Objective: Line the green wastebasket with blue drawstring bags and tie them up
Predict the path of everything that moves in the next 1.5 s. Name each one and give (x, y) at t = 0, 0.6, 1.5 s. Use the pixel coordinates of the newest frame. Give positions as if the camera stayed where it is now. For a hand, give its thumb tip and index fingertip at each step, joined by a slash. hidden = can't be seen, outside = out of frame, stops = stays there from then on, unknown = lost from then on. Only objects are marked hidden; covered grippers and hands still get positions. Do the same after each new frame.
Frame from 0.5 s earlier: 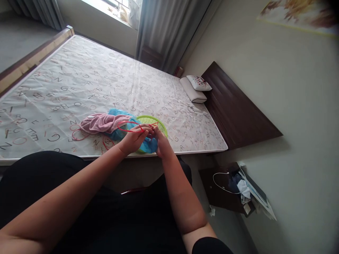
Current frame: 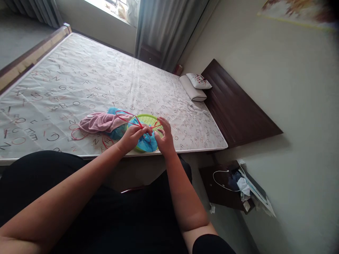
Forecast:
blue drawstring bag: (147, 143) (144, 141) (145, 136)
left hand: (149, 128)/(151, 136) (143, 124)/(148, 128) (141, 121)/(139, 129)
right hand: (155, 132)/(157, 119) (152, 135)/(150, 135) (184, 121)/(177, 126)

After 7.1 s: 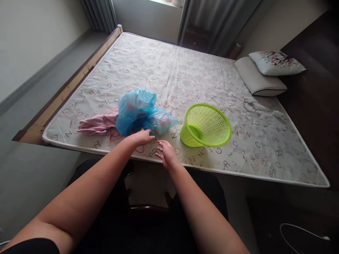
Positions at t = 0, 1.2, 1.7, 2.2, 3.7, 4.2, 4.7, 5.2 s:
blue drawstring bag: (162, 123) (171, 120) (160, 124) (167, 127) hidden (166, 135) stops
right hand: (159, 143)/(158, 142) (158, 136)/(157, 128) (171, 127)/(175, 119) (157, 134)/(161, 128) unknown

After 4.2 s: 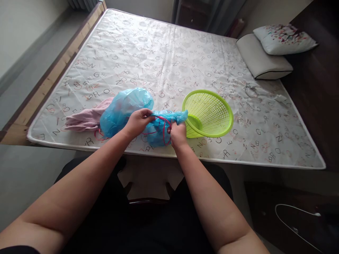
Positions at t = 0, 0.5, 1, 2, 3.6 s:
left hand: (156, 118)/(154, 117) (158, 123)/(158, 118) (159, 119)/(157, 121) (160, 127)/(160, 127) (149, 121)/(150, 121)
right hand: (172, 116)/(171, 116) (170, 120)/(162, 117) (163, 121)/(167, 116) (161, 122)/(163, 123) (180, 120)/(177, 117)

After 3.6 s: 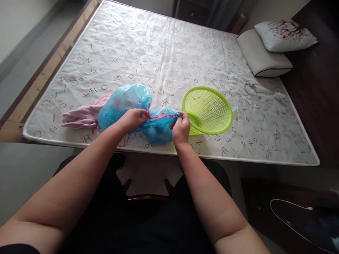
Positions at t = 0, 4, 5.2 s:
blue drawstring bag: (124, 104) (124, 104) (133, 103)
blue drawstring bag: (159, 126) (133, 141) (154, 138)
clear packet of orange and gray scraps: hidden (163, 113) (167, 101)
left hand: (148, 119)/(149, 118) (152, 118)/(146, 123) (128, 93)/(140, 102)
right hand: (179, 118)/(177, 114) (168, 114)/(183, 104) (146, 130)/(144, 117)

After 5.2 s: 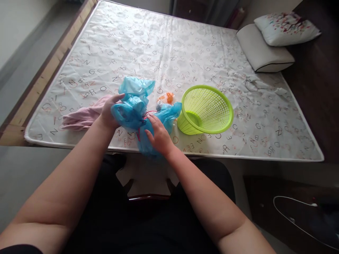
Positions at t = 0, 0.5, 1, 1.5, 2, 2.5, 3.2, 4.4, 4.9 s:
blue drawstring bag: (131, 104) (137, 99) (137, 98) (134, 97) (134, 99) (134, 100) (133, 99) (133, 99) (129, 96)
left hand: (127, 93)/(138, 102) (152, 114)/(147, 113) (152, 116)/(147, 117) (153, 118)/(153, 115) (153, 126)/(151, 125) (155, 124)/(154, 126) (158, 122)/(155, 123) (148, 121)/(144, 122) (114, 92)/(113, 97)
right hand: (145, 130)/(143, 117) (159, 119)/(163, 116) (159, 114)/(162, 112) (161, 116)/(162, 115) (160, 122)/(156, 119) (158, 121)/(156, 122) (157, 119)/(158, 121) (167, 120)/(169, 120) (167, 122)/(165, 123)

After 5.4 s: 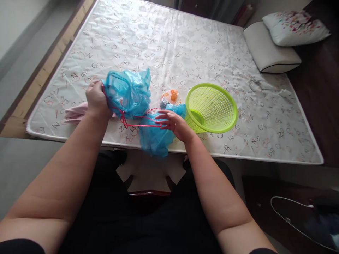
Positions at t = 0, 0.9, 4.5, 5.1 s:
blue drawstring bag: (127, 92) (142, 110) (131, 123) (136, 114)
left hand: (104, 82)/(101, 85) (137, 104)/(138, 104) (123, 108)/(123, 107) (135, 118)/(138, 113)
right hand: (165, 114)/(157, 114) (153, 127)/(146, 120) (155, 128)/(151, 129) (153, 131)/(153, 120)

